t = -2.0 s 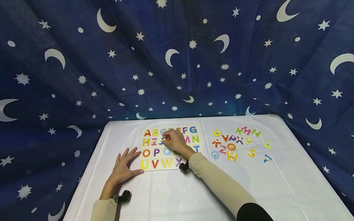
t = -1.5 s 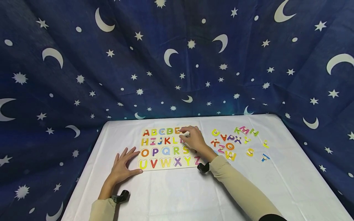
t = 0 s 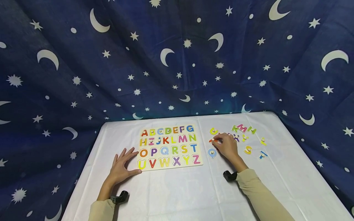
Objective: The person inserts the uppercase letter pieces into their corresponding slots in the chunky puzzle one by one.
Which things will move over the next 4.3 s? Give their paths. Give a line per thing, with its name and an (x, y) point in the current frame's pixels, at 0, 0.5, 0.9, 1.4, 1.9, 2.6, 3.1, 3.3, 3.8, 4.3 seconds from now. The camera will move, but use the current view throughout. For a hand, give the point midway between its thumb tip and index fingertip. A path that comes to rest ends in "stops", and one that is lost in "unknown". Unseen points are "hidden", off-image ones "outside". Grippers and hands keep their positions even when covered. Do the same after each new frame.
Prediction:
red letter K piece: (212, 141) (212, 141) (206, 136) (184, 135) (167, 137) (165, 140) stops
right hand: (215, 141) (215, 141) (208, 136) (185, 133) (166, 137) (164, 140) (164, 140) (164, 140) (172, 133) (213, 126)

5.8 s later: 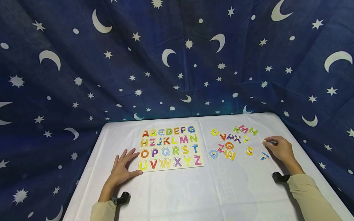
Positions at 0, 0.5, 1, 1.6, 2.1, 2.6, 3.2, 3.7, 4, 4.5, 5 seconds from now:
yellow letter L piece: (264, 142) (265, 142) (255, 135) (236, 125) (210, 124) (181, 132) (174, 139) stops
right hand: (268, 142) (268, 142) (260, 134) (238, 126) (211, 125) (182, 132) (173, 139) stops

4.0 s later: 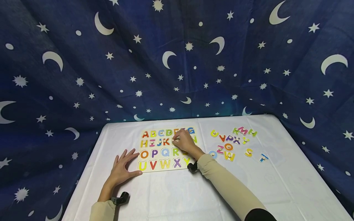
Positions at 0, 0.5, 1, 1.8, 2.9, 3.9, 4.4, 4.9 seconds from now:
right hand: (173, 142) (173, 141) (173, 141) (187, 131) (240, 123) (247, 130) (247, 130) (243, 125)

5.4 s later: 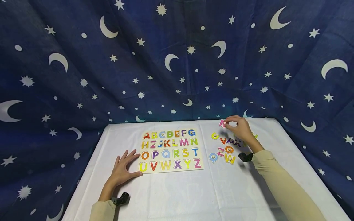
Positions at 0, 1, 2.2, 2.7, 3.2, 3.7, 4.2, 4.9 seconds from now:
pink letter M piece: (224, 123) (187, 133) (184, 141) stops
right hand: (227, 124) (188, 133) (184, 142) (185, 139) (213, 126) (246, 127) (253, 134) (256, 135)

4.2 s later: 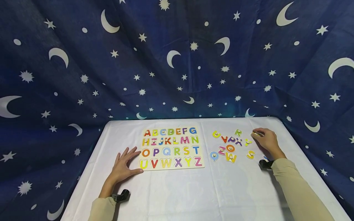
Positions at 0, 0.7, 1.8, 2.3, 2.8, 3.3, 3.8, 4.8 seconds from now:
green letter N piece: (255, 134) (254, 134) (232, 125) (207, 128) (193, 138) stops
right hand: (256, 133) (258, 135) (235, 125) (209, 128) (195, 138) (195, 140) (195, 140) (217, 136)

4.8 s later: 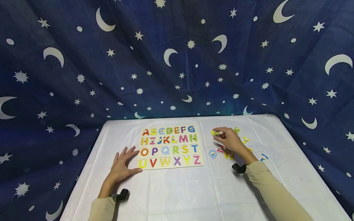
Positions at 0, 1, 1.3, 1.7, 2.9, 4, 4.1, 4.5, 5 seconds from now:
orange letter O piece: (229, 146) (229, 146) (228, 145) (228, 145) (194, 131) (146, 150) stops
right hand: (215, 135) (231, 146) (231, 146) (231, 146) (195, 132) (146, 150) (145, 150) stops

